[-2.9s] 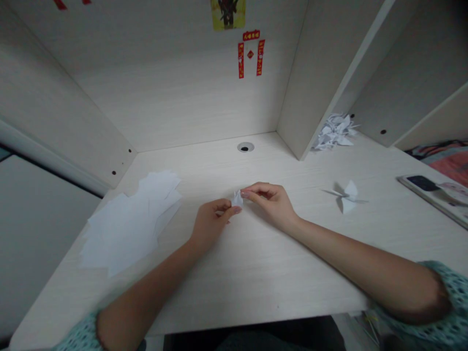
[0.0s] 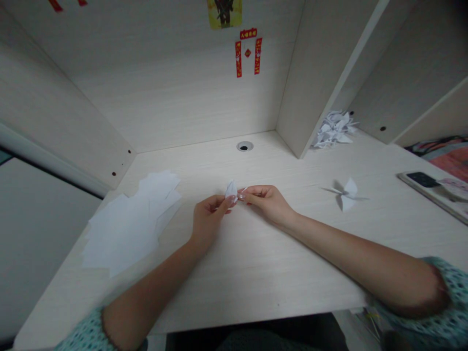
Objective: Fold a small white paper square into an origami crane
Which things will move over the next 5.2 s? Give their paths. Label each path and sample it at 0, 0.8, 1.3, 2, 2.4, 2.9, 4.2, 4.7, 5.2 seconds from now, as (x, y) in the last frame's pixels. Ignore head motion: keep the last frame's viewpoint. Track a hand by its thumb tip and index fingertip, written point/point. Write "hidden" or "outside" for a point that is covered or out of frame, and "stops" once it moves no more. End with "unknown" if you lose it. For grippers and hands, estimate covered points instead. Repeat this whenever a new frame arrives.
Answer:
left hand: (234, 198)/(236, 201) (237, 202)/(237, 208) (235, 198)/(237, 202) (235, 200)/(234, 208) (234, 201)/(229, 212) (235, 200)/(233, 209) stops
right hand: (240, 196)/(237, 198) (240, 194)/(240, 197) (240, 195)/(239, 197) (246, 194)/(240, 190) (246, 194)/(242, 195) (247, 193)/(243, 190) stops

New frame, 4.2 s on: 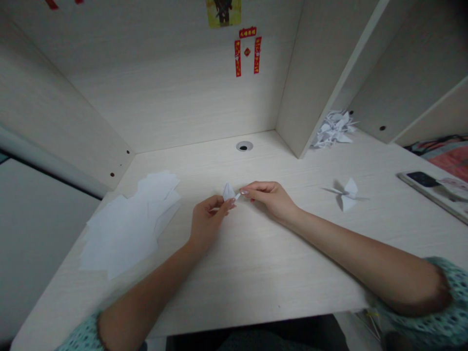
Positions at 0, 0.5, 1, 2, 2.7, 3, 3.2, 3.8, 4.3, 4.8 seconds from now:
white paper origami crane: (229, 193) (230, 193) (229, 192) (235, 196) (236, 199) (237, 196) (238, 193) (240, 192) (239, 193) (233, 195)
left hand: (234, 201)/(233, 209) (235, 201)/(234, 209) (234, 201)/(233, 208) (238, 205)/(236, 213) (230, 197)/(231, 195) (226, 194)/(227, 196) (224, 193)/(225, 198) (224, 193)/(225, 200) (231, 199)/(233, 201) (224, 195)/(227, 198)
right hand: (243, 193)/(241, 192) (242, 193)/(240, 195) (242, 191)/(240, 192) (236, 205)/(234, 205) (234, 210)/(235, 210) (234, 205)/(240, 211) (236, 200)/(242, 208) (235, 198)/(241, 207) (236, 200)/(242, 209) (245, 186)/(236, 190)

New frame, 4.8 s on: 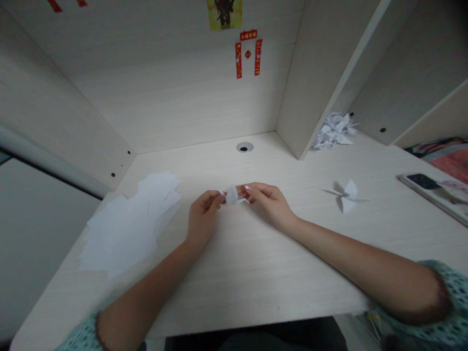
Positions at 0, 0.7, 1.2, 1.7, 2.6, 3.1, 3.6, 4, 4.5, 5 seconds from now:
white paper origami crane: (233, 196) (235, 196) (235, 197) (236, 203) (235, 203) (235, 202) (237, 206) (237, 206) (233, 193) (237, 200)
left hand: (224, 196)/(227, 199) (234, 200)/(235, 202) (232, 201)/(234, 203) (236, 205)/(232, 214) (229, 201)/(228, 218) (227, 201)/(227, 218) (233, 202)/(228, 216) (231, 203)/(228, 217) (227, 194)/(229, 209) (241, 208)/(240, 207)
right hand: (244, 188)/(236, 192) (244, 199)/(242, 199) (243, 194)/(242, 194) (239, 201)/(241, 205) (243, 197)/(247, 205) (243, 197)/(245, 204) (241, 202)/(245, 214) (244, 201)/(242, 211) (244, 197)/(235, 184) (245, 196)/(237, 192)

